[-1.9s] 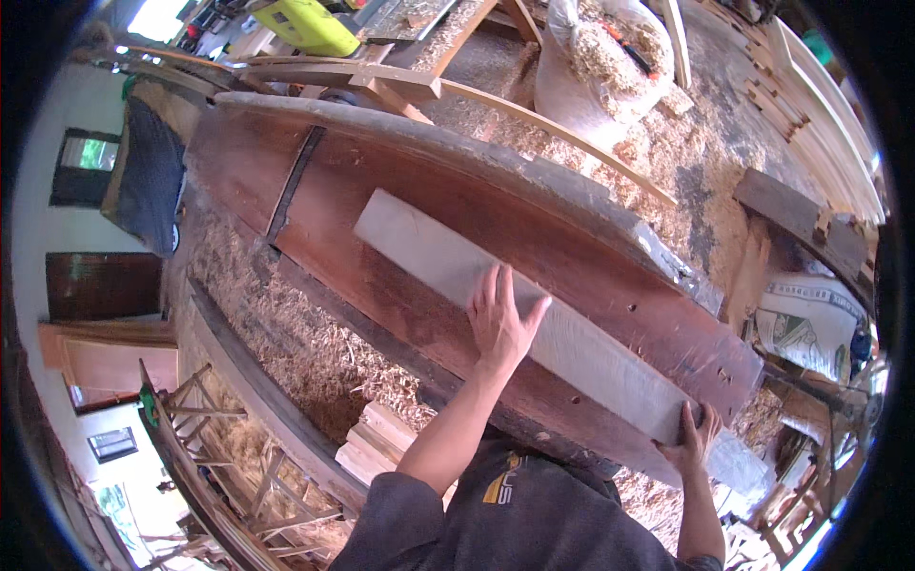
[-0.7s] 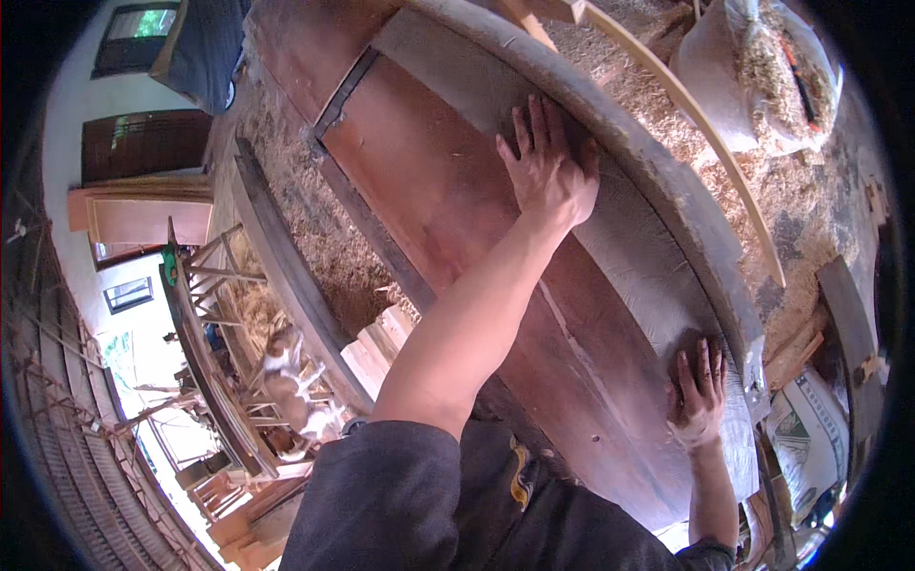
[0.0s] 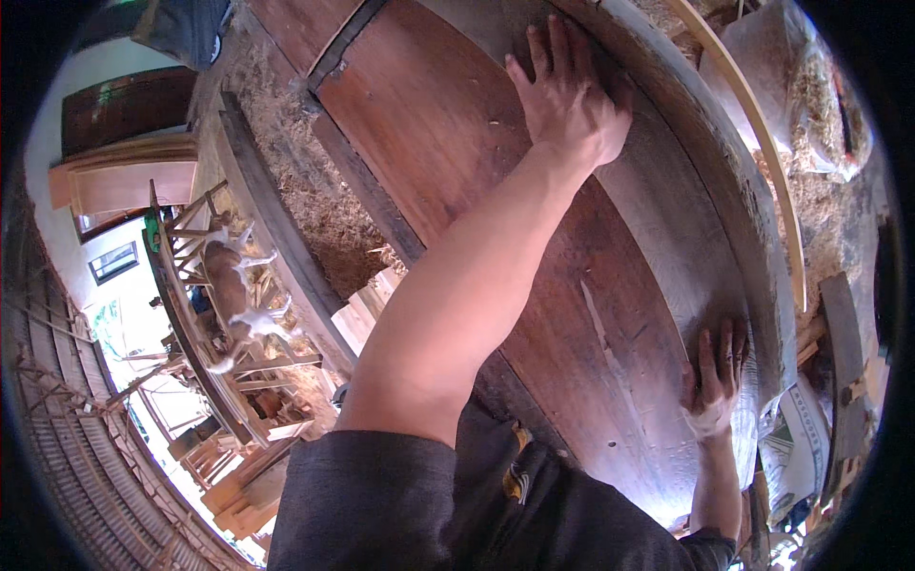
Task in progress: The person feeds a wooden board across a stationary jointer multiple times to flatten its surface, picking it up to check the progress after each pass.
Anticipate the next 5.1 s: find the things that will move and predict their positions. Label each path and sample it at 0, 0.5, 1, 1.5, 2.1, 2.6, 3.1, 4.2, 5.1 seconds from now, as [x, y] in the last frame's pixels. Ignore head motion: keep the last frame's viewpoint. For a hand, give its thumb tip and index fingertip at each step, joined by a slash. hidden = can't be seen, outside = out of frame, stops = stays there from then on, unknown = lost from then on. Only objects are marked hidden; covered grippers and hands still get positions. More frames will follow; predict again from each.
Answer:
wooden board: [661, 211] [630, 151] [601, 101] [550, 49] [519, 16] [485, 11] outside outside outside
left hand: [620, 81]/[565, 22] [586, 45]/outside [552, 8]/outside outside outside [613, 236]/[603, 210] [624, 122]/[619, 100] outside outside
right hand: [695, 363]/[708, 331] [687, 332]/[699, 298] [671, 288]/[684, 250] [641, 220]/[651, 182] [599, 138]/[602, 99] [528, 67]/[521, 33] [470, 16]/outside [507, 48]/[498, 16] outside

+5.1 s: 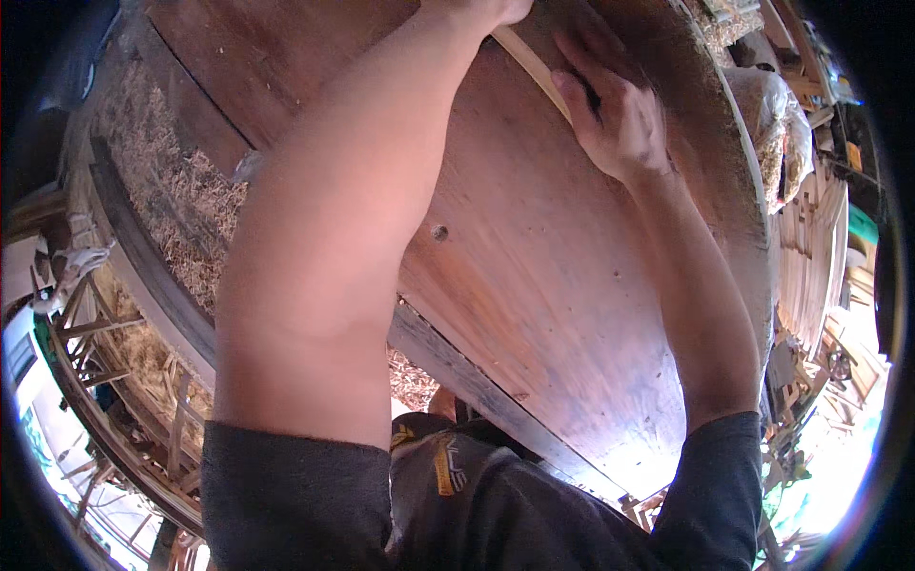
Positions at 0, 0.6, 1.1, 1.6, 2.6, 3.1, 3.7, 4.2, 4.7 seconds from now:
wooden board: [522, 21] [480, 3] outside outside [78, 75] [248, 360] outside outside outside
right hand: [564, 73]/[562, 34] [522, 24]/outside outside outside [143, 265]/[168, 200] [392, 493]/[381, 462] outside outside outside

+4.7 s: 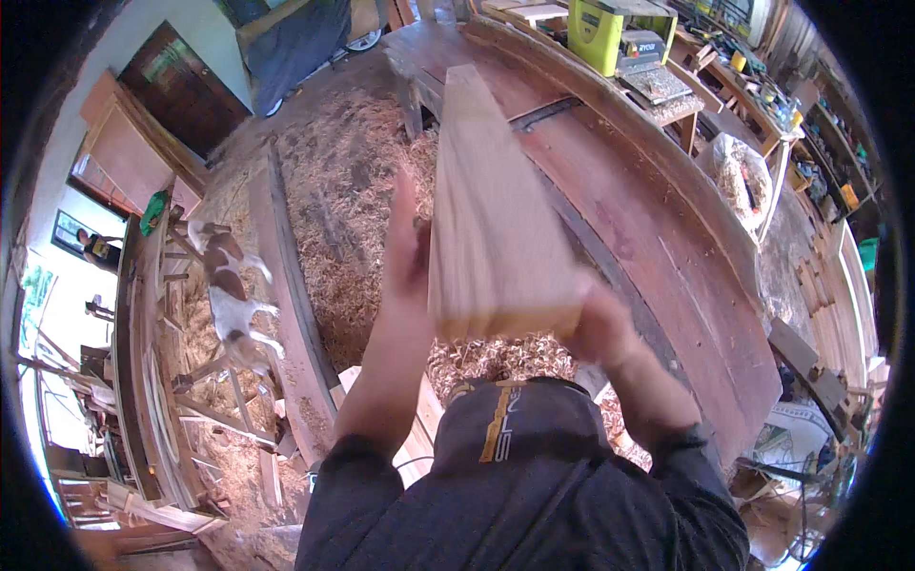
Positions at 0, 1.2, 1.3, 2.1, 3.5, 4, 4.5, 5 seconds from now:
wooden board: [489, 193] [599, 368] [598, 371] [665, 348] [650, 375] [672, 384] [702, 325] [719, 279]
left hand: [418, 195]/[481, 196] [380, 386]/[395, 359] [387, 370]/[406, 345] [504, 274]/[489, 251] [631, 141]/[613, 125] [696, 321]/[705, 308] [681, 281]/[672, 250] [699, 231]/[682, 206]
right hand: [580, 279]/[527, 278] [605, 358]/[575, 353] [616, 364]/[587, 358] [728, 413]/[760, 386] [703, 428]/[734, 407] [704, 434]/[734, 413] [721, 411]/[743, 383] [741, 352]/[751, 329]

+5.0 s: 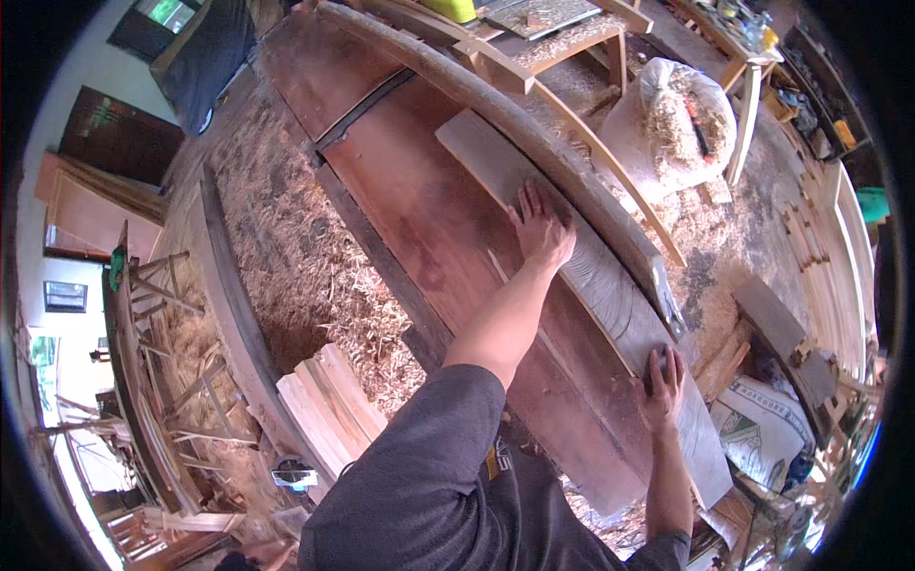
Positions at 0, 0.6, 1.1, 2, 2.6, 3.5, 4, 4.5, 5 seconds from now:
wooden board: [600, 285] [553, 235] [520, 189] [495, 158] [467, 133] [449, 106] [413, 87] stops
left hand: [569, 216]/[538, 185] [523, 166]/[490, 139] [488, 134]/[459, 108] [468, 109]/[437, 89] [448, 90]/[419, 78] [440, 124]/[432, 118] [537, 178]/[541, 170] [482, 129]/[463, 104] [452, 96]/[436, 80]
right hand: [637, 383]/[656, 353] [616, 334]/[616, 312] [589, 290]/[588, 269] [560, 257]/[560, 238] [535, 225]/[535, 209] [480, 156]/[473, 138] [408, 101]/[407, 89] [455, 127]/[454, 109] [456, 144]/[451, 125]

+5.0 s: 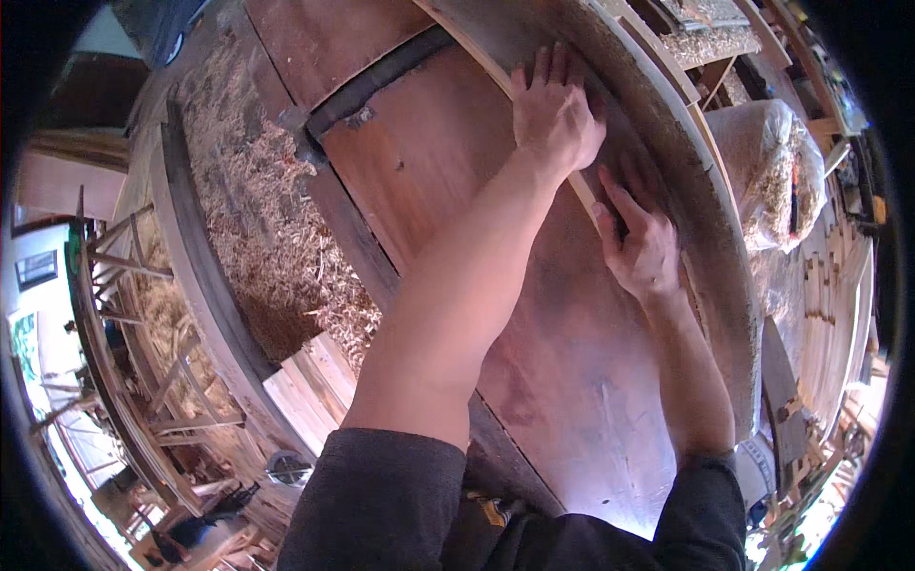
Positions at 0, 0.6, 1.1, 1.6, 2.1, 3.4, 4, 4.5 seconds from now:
wooden board: [536, 64] [483, 14] [490, 24] [465, 21] [464, 28] [472, 28] outside outside
left hand: [600, 95]/[574, 51] [556, 40]/[530, 8] [532, 15]/outside [445, 297]/[442, 254] [456, 308]/[451, 272] [460, 319]/[458, 283] [472, 337]/[480, 295] [256, 273]/[243, 258]
right hand: [606, 205]/[606, 167] [569, 142]/[568, 106] [529, 90]/[532, 62] [482, 35]/[486, 12] [463, 15]/outside outside outside [211, 81]/[254, 35]

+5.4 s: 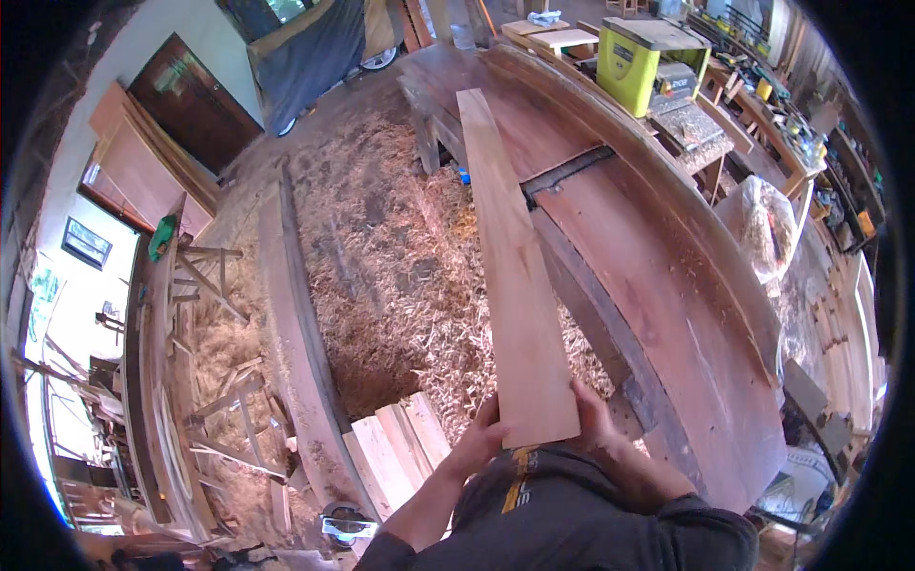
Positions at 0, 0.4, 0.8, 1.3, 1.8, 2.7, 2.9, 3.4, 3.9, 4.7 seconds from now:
wooden board: [512, 257] [541, 356] [581, 376] [564, 335] [634, 381] [680, 410] [691, 412] [678, 389] [661, 396] [699, 406]
left hand: [516, 419]/[515, 391] [439, 412]/[510, 377] [461, 419]/[576, 404] [520, 360]/[547, 355] [587, 332]/[617, 336] [655, 420]/[650, 423] [678, 410]/[664, 390] [687, 360]/[671, 329] [669, 224]/[647, 201] [692, 384]/[695, 349]
right hand: [577, 376]/[537, 378] [648, 380]/[563, 370] [673, 368]/[590, 362] [616, 438]/[591, 417] [668, 552]/[685, 518] [698, 568]/[731, 539] [705, 560]/[739, 530] [704, 537]/[744, 508] [685, 469]/[719, 440] [713, 505]/[749, 472]

